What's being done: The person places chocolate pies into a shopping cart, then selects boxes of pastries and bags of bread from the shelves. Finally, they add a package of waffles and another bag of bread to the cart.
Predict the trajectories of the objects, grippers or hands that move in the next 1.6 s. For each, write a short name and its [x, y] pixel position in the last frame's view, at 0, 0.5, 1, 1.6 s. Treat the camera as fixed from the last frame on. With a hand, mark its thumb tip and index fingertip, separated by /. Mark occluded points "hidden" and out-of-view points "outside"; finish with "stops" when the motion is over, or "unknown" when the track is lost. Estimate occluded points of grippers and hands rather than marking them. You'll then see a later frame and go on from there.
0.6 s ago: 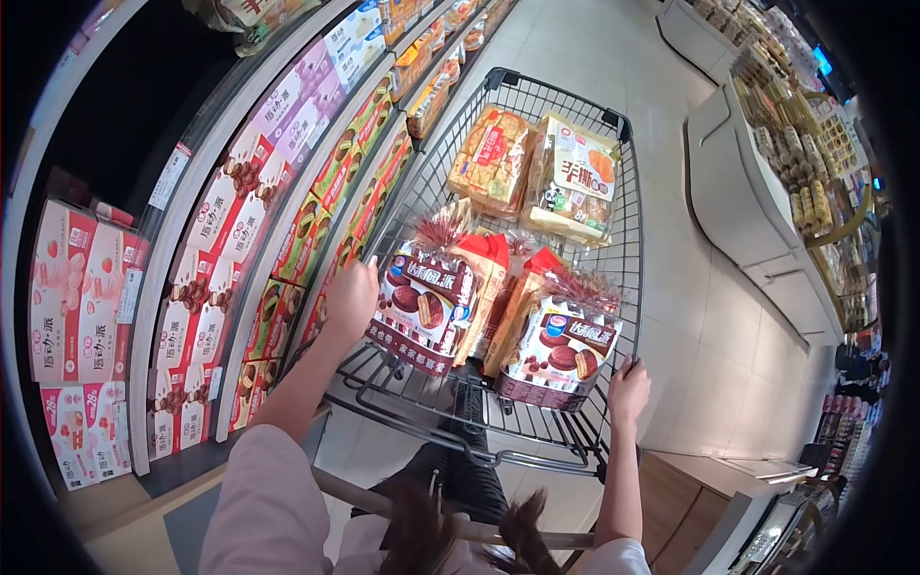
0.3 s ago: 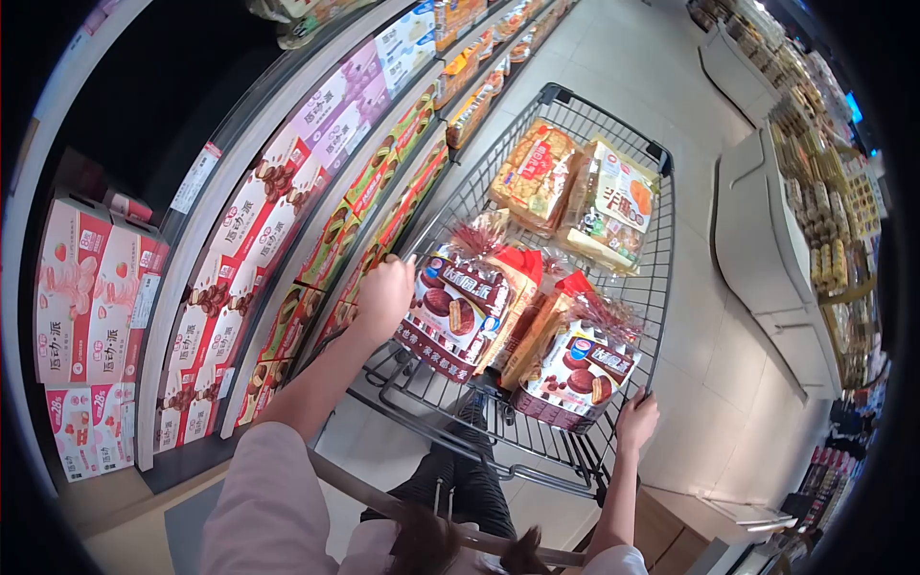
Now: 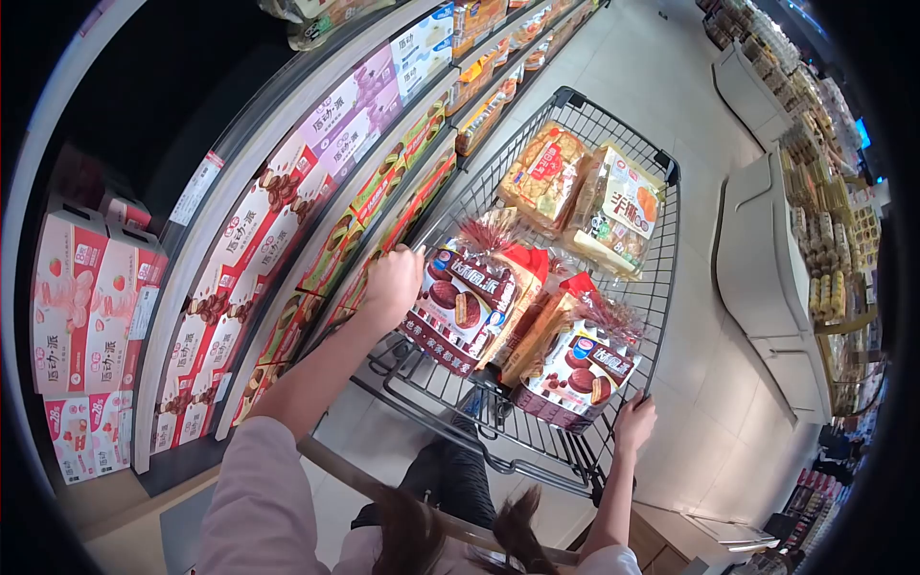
black wire shopping cart: [535, 292] [530, 231] [514, 171] [501, 139]
left hand: [421, 250]/[402, 262] [409, 197]/[391, 211] [390, 154]/[375, 171] [377, 132]/[363, 148]
right hand: [641, 391]/[639, 404] [649, 339]/[646, 357] [641, 292]/[641, 312] [643, 252]/[645, 274]

